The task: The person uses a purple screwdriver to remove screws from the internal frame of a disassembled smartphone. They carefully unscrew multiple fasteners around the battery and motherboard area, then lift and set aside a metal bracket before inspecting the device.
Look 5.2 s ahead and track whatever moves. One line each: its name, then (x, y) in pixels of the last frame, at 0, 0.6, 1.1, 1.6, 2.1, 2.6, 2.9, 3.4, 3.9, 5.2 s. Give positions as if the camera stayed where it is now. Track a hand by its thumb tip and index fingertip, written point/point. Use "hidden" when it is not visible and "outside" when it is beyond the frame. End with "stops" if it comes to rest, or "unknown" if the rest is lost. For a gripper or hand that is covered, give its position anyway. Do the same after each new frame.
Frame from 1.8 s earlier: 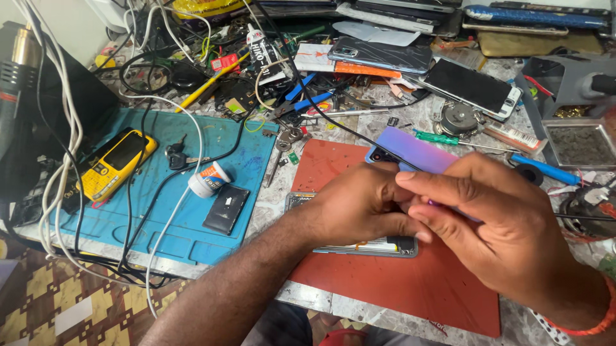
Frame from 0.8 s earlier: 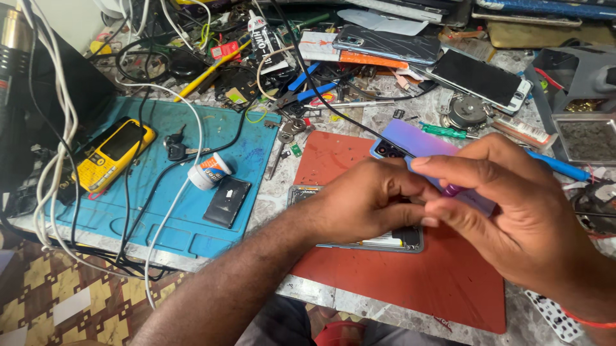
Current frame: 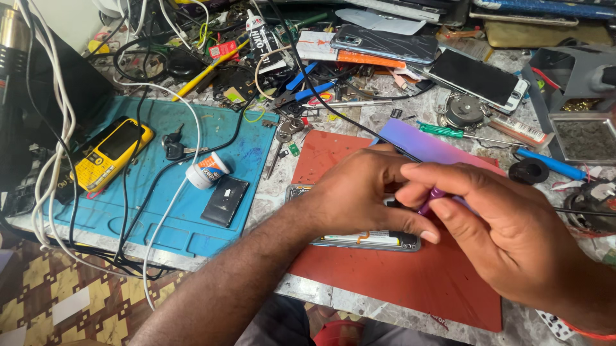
purple screwdriver: (433, 197) (438, 187) (436, 193) (446, 196) (433, 219) (445, 229) (445, 235) (448, 224) (452, 218) (453, 215)
left hand: (428, 243)/(413, 200) (394, 217)/(405, 207) (408, 234)/(402, 213) (388, 192)/(391, 187) (388, 202)/(406, 191) (428, 251)/(436, 239) (438, 268)/(436, 235) (423, 243)/(431, 233) (427, 251)/(433, 229) (431, 256)/(430, 229)
right hand: (439, 211)/(418, 177) (423, 212)/(416, 152) (442, 220)/(436, 153) (443, 225)/(440, 153) (433, 243)/(419, 193) (445, 243)/(426, 217) (445, 254)/(419, 216) (440, 242)/(424, 206) (436, 233)/(424, 192) (440, 229)/(424, 190)

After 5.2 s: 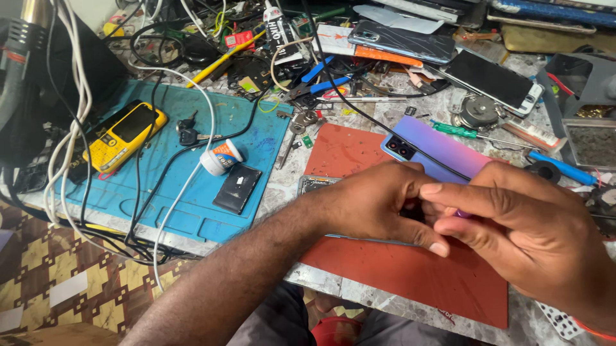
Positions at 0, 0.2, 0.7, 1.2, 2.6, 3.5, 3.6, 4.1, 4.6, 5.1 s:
purple screwdriver: (461, 214) (455, 218) (459, 216) (455, 215) (503, 182) (532, 175) (530, 175) (483, 194) (454, 211) (447, 216)
left hand: (437, 254)/(436, 228) (441, 250)/(443, 235) (433, 253)/(434, 229) (434, 260)/(424, 228) (419, 251)/(421, 243) (422, 253)/(424, 245) (423, 251)/(422, 243) (391, 180)/(390, 179) (379, 167)/(376, 167) (407, 227)/(423, 206)
right hand: (447, 228)/(433, 189) (457, 228)/(437, 187) (444, 224)/(427, 182) (450, 229)/(435, 188) (494, 197)/(542, 118) (510, 183)/(520, 142) (511, 181)/(507, 154) (466, 210)/(496, 143) (444, 234)/(450, 174) (437, 232)/(436, 185)

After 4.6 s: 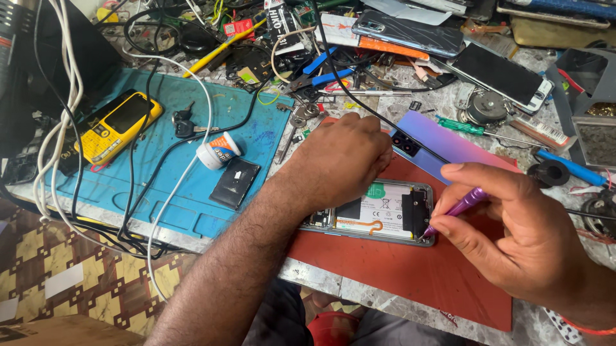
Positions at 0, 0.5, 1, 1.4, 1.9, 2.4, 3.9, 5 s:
purple screwdriver: (456, 209) (451, 214) (452, 220) (446, 223) (444, 214) stops
left hand: (380, 163)/(377, 162) (408, 225)/(426, 203) (436, 242)/(438, 222) (442, 246)/(432, 211) (392, 221)/(418, 202) (387, 224)/(402, 216) (391, 229)/(405, 219) (399, 242)/(411, 229)
right hand: (445, 231)/(454, 171) (439, 230)/(440, 181) (437, 236)/(426, 191) (426, 251)/(433, 194) (423, 244)/(422, 182) (427, 242)/(426, 187) (423, 236)/(427, 176) (455, 231)/(443, 181)

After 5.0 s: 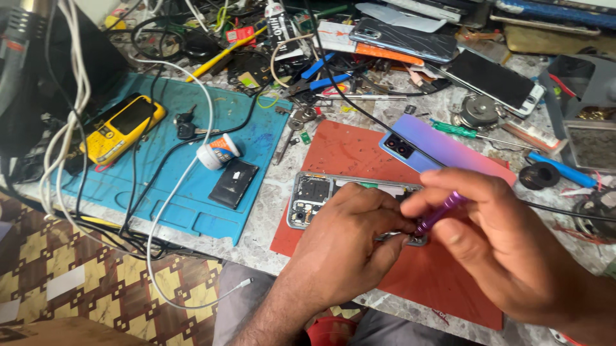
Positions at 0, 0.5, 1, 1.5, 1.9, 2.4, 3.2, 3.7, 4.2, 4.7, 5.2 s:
purple screwdriver: (438, 213) (440, 213) (468, 196) (486, 167) (488, 162) (473, 160) (468, 158) (482, 158) stops
light blue smartphone without back cover: (340, 194) (340, 194) (340, 194) (340, 194) (340, 194) (361, 208) (389, 231) (394, 226) (391, 194) (385, 219) (338, 180)
left hand: (394, 244)/(407, 231) (410, 255)/(408, 232) (415, 254)/(408, 240) (410, 239)/(395, 220) (347, 164)/(351, 158) (345, 245)/(337, 173) (342, 273)/(328, 181) (346, 261)/(330, 189) (315, 233)/(315, 172) (347, 187)/(416, 198) (369, 193)/(311, 140)
right hand: (449, 233)/(436, 184) (426, 239)/(420, 179) (454, 212)/(483, 143) (458, 178)/(493, 118) (461, 167)/(500, 104) (454, 165)/(481, 103) (467, 168)/(478, 119) (414, 265)/(396, 189) (428, 209)/(421, 184) (421, 227)/(413, 202) (402, 241)/(388, 222)

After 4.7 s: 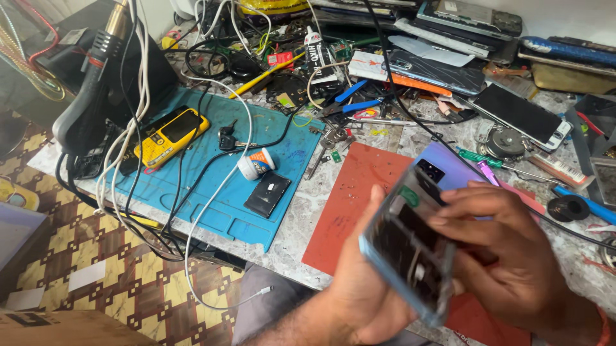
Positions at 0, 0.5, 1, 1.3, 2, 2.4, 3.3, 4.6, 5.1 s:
light blue smartphone without back cover: (409, 240) (364, 200) (360, 210) (395, 229) (373, 212) (371, 218) (403, 195) (381, 202) (372, 200)
left hand: (372, 207)/(440, 223) (396, 214)/(342, 160) (377, 214)/(348, 179) (362, 191)/(388, 203) (338, 189)/(365, 198) (351, 192)/(366, 205) (396, 201)/(367, 165) (373, 178)/(377, 176) (372, 187)/(369, 178)
right hand: (445, 252)/(438, 226) (423, 263)/(410, 244) (430, 290)/(402, 249) (431, 280)/(423, 236) (454, 267)/(446, 244) (453, 266)/(445, 246) (459, 236)/(463, 189) (447, 264)/(440, 241) (459, 252)/(450, 234)

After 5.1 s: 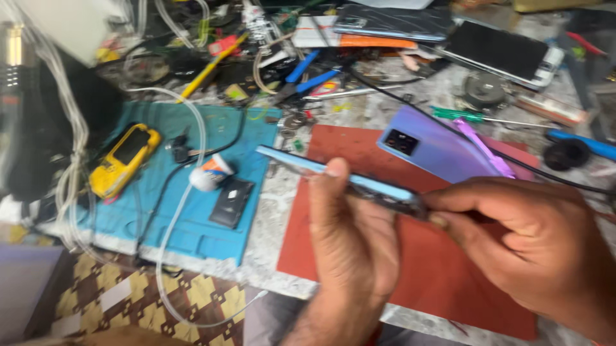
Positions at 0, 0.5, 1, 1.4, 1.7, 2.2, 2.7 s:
light blue smartphone without back cover: (342, 180) (322, 209) (325, 214) (331, 209) (331, 213) (336, 215) (340, 211)
left hand: (334, 167)/(334, 156) (308, 215)/(321, 156) (302, 202)/(328, 163) (296, 197)/(334, 160) (280, 205)/(322, 163) (294, 197)/(321, 162) (297, 196)/(319, 171)
right hand: (448, 217)/(435, 199) (419, 232)/(406, 203) (406, 237)/(401, 196) (389, 162)/(382, 151) (313, 128)/(308, 118) (313, 123)/(317, 113) (318, 114)/(317, 107)

